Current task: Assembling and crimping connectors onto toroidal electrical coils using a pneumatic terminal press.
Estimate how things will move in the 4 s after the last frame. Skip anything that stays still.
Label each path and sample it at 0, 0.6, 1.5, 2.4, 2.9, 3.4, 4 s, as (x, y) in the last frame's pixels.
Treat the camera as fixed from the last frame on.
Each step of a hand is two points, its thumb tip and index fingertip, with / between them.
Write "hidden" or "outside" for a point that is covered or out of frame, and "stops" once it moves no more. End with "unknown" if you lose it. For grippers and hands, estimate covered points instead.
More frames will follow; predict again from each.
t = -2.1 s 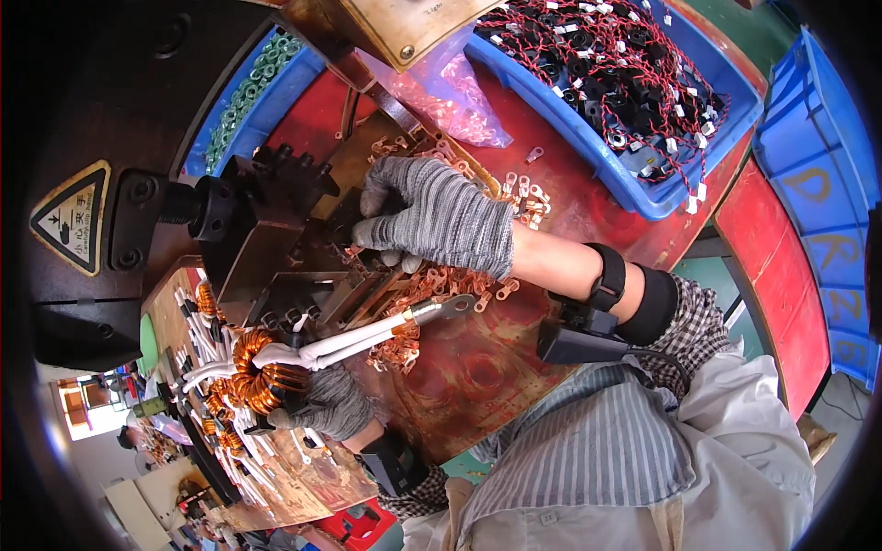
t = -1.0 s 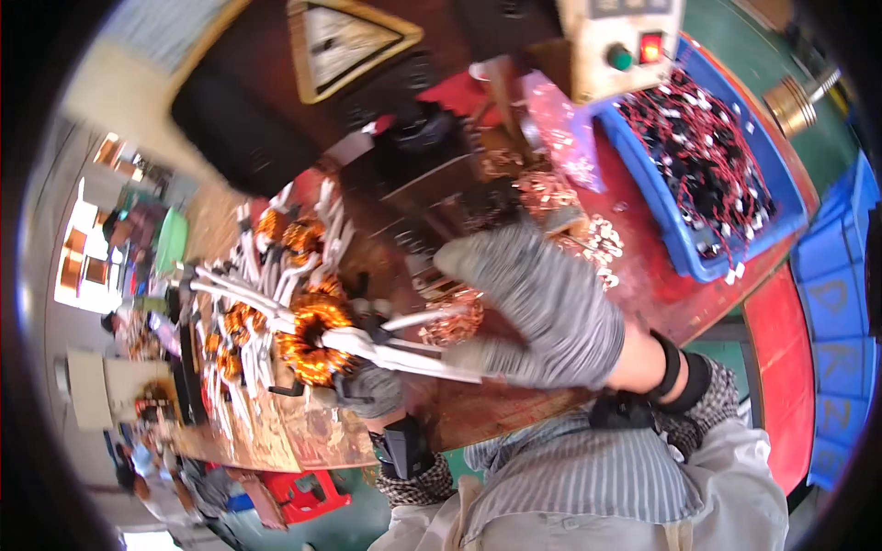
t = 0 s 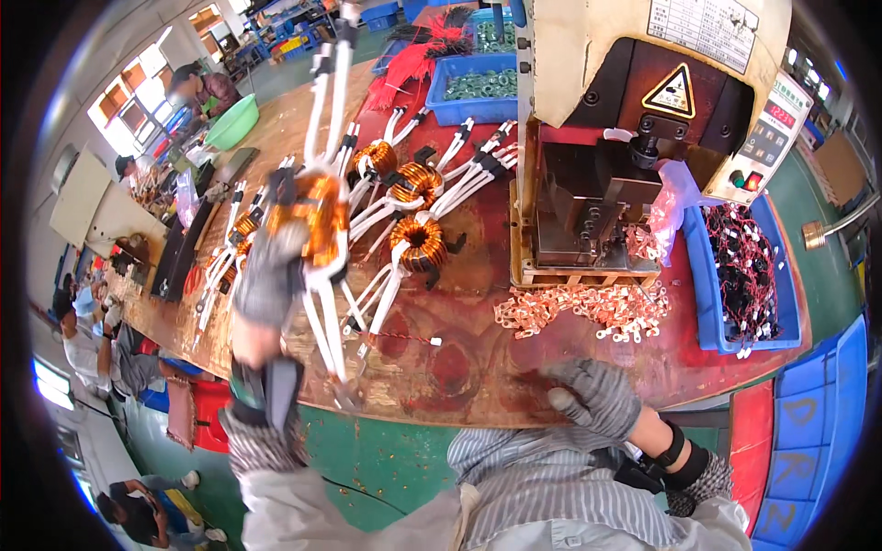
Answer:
copper toroidal coil with white leads: (309, 220) (415, 168) stops
copper toroidal coil with white leads: (331, 212) (331, 212) (318, 209) (307, 215) (349, 206) stops
left hand: (309, 249)/(316, 216) (350, 171)/(345, 159) (344, 213)/(325, 205) (285, 240)/(285, 233) (358, 249)/(343, 244) (293, 249)/(269, 233) (287, 257)/(259, 227)
right hand: (558, 397)/(554, 370) (627, 372)/(624, 367) (630, 373)/(626, 371) (637, 371)/(633, 370) (637, 368)/(633, 369) (644, 366)/(642, 367) (629, 370)/(628, 373)

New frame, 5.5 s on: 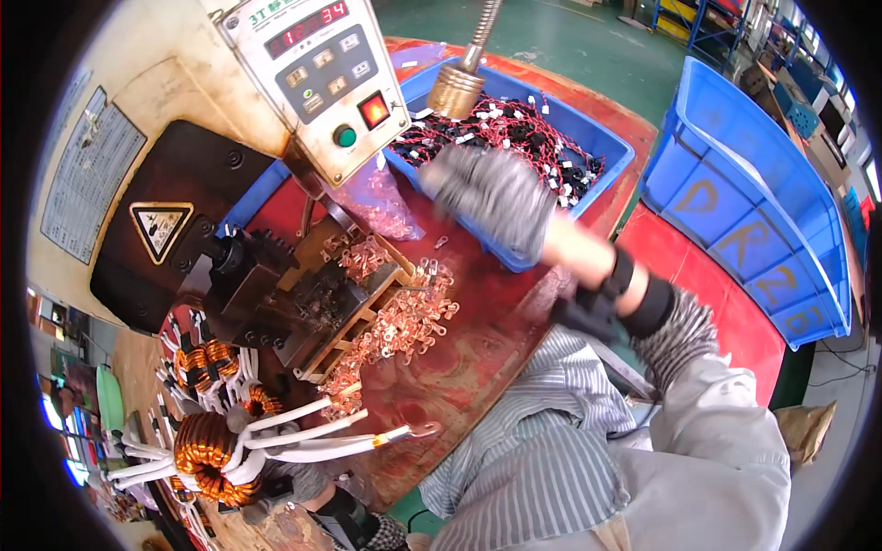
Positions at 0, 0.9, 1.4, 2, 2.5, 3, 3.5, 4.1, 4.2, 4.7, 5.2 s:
copper toroidal coil with white leads: (218, 457) (236, 422) (237, 430) (262, 424) (241, 442) (236, 443) (233, 445) (230, 432) (229, 431) (230, 423) (227, 413)
black ring sensor with red twisted wire: hidden (398, 355) (376, 372) (350, 370) (283, 422) (278, 433) (266, 440) (257, 421) (256, 420) (259, 404) (256, 398)
small copper ring terminal: hidden hidden hidden hidden hidden hidden hidden (326, 352) (321, 352) (322, 333) (313, 313)
left hand: (223, 467)/(211, 415) (260, 472)/(240, 388) (245, 451)/(242, 401) (270, 447)/(285, 412) (229, 420)/(258, 407) (212, 428)/(222, 433) (239, 429)/(241, 420) (209, 420)/(233, 383) (217, 431)/(232, 388) (243, 479)/(229, 401) (239, 462)/(229, 387)
right hand: (431, 185)/(436, 187) (416, 342)/(415, 370) (395, 358)/(386, 387) (364, 379)/(361, 385) (394, 362)/(382, 347) (354, 342)/(361, 342) (396, 369)/(387, 357) (352, 345)/(343, 342) (345, 342)/(332, 339) (334, 324)/(323, 317) (317, 302)/(312, 295)

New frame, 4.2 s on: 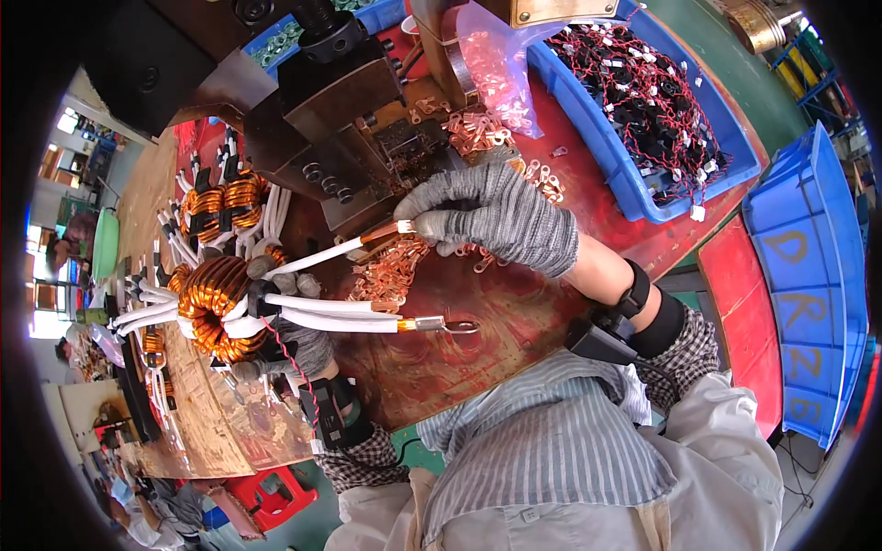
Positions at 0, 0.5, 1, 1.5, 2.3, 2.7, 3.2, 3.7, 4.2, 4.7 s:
copper toroidal coil with white leads: (225, 309) (228, 299) (226, 285) (222, 283) (231, 274) (220, 295) (247, 278) (240, 283) stops
black ring sensor with red twisted wire: (262, 299) (272, 279) (270, 269) (264, 270) (274, 262) (261, 282) (299, 267) (293, 279) (306, 284) (291, 287)
small copper ring terminal: (386, 231) (397, 206) (389, 179) (385, 170) (376, 177) (394, 201) (421, 235) (411, 235) hidden hidden
left hand: (208, 305)/(243, 252) (226, 372)/(235, 269) (227, 351)/(238, 250) (232, 293)/(237, 249) (237, 322)/(240, 243) (272, 287)/(274, 266) (273, 291)/(284, 251) (234, 301)/(241, 255) (225, 312)/(237, 251) (229, 325)/(246, 250)
right hand: (425, 227)/(406, 218) (421, 199)/(404, 187) (401, 166)/(394, 155) (400, 163)/(396, 155) (463, 104)/(459, 97) (393, 268)/(381, 237) (444, 224)/(436, 208) (447, 222)/(450, 251) (411, 299)/(417, 264) (489, 241)/(494, 233)

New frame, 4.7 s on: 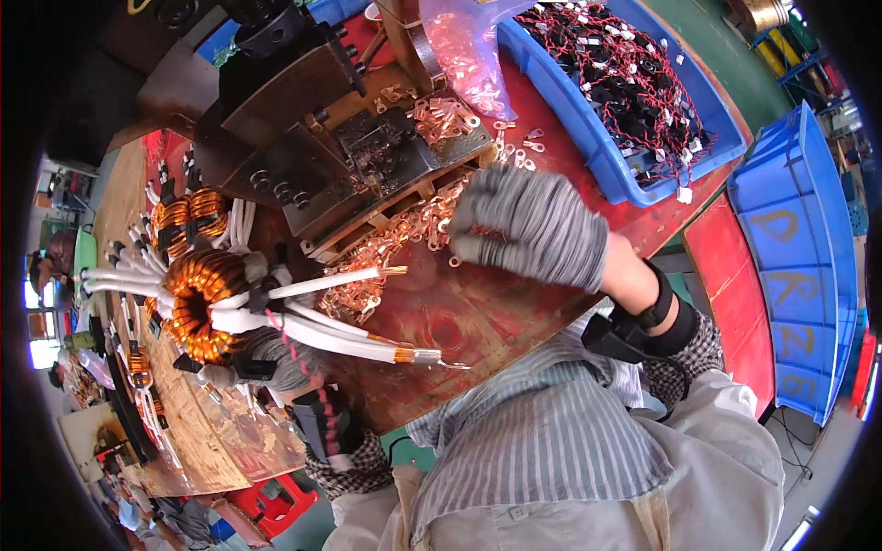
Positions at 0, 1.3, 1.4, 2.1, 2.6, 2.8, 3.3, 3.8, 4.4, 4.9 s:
black ring sensor with red twisted wire: (262, 296) (264, 283) (269, 276) (263, 277) (257, 269) (254, 266) (257, 264) (256, 266) (259, 265) (270, 269)
small copper ring terminal: hidden (384, 224) (390, 219) (370, 210) (354, 179) (353, 171) (347, 167) (345, 166) (344, 173) hidden
left hand: (204, 342)/(213, 262) (206, 389)/(203, 276) (205, 388)/(202, 275) (212, 377)/(203, 287) (220, 348)/(208, 279) (217, 352)/(206, 274) (216, 348)/(210, 274) (214, 345)/(209, 274) (222, 341)/(211, 276) (236, 348)/(225, 261)
right hand: (464, 234)/(469, 224) (411, 209)/(399, 199) (410, 211)/(398, 201) (392, 201)/(379, 187) (369, 165)/(369, 158) (360, 154)/(361, 148) (365, 156)/(362, 145) (363, 152)/(363, 143) (428, 86)/(428, 85) (437, 108)/(445, 94)

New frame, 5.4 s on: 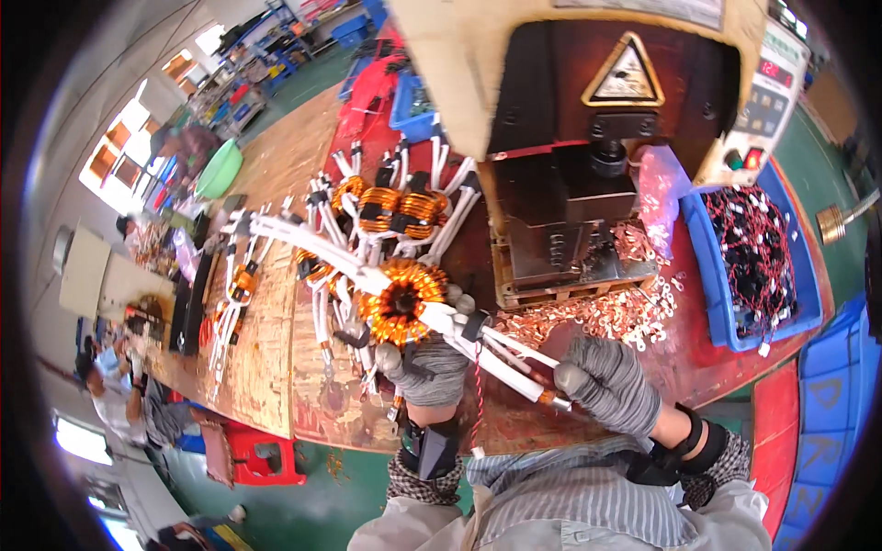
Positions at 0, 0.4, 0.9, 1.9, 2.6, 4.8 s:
copper toroidal coil with white leads: (404, 299) (285, 236) (327, 208) (327, 208) (327, 208) hidden
copper toroidal coil with white leads: (245, 277) (245, 277) (234, 280) (204, 287) (362, 328) (412, 313)
black ring sensor with red twisted wire: (474, 326) (329, 283) hidden hidden hidden hidden
left hand: (374, 354)/(419, 281) (274, 246)/(279, 229) (272, 239)/(254, 227) (217, 318)/(228, 304) (498, 382)/(464, 348) (413, 358)/(436, 287)
right hand: (564, 380)/(560, 375) (618, 392)/(617, 381) (661, 383)/(662, 367) (625, 389)/(629, 377) (511, 397)/(501, 389) (767, 229)/(770, 214)

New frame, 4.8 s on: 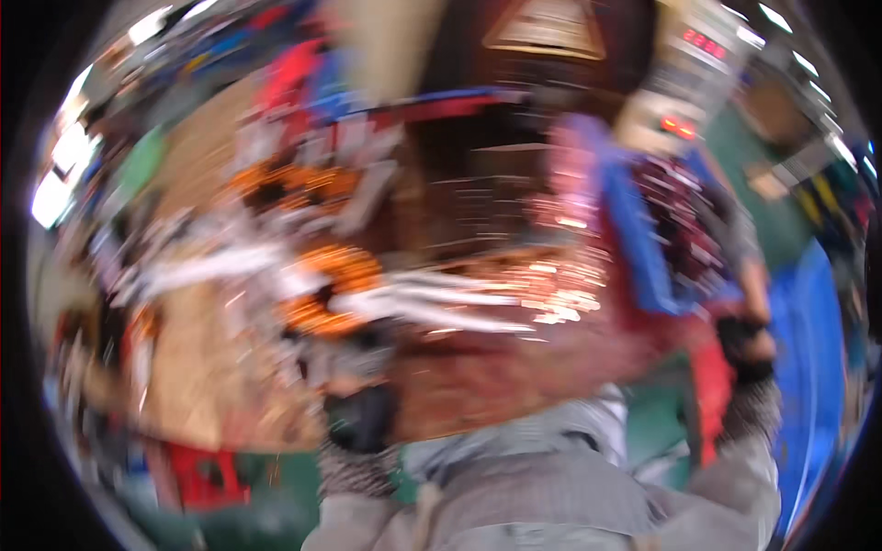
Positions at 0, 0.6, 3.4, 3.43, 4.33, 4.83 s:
copper toroidal coil with white leads: (332, 289) (336, 275) (359, 278) (358, 278) (393, 312) (321, 273)
black ring sensor with red twisted wire: hidden hidden (476, 360) (476, 359) (463, 386) (383, 292)
left hand: (334, 335)/(356, 262) (329, 363)/(326, 254) (345, 289)/(401, 274) (344, 283)/(403, 274) (326, 369)/(403, 313) (280, 356)/(334, 251)
right hand: (699, 205)/(702, 192) (757, 243)/(750, 212) (486, 327)/(480, 309) (490, 334)/(483, 315) (448, 267)/(457, 272) (510, 305)/(491, 308)

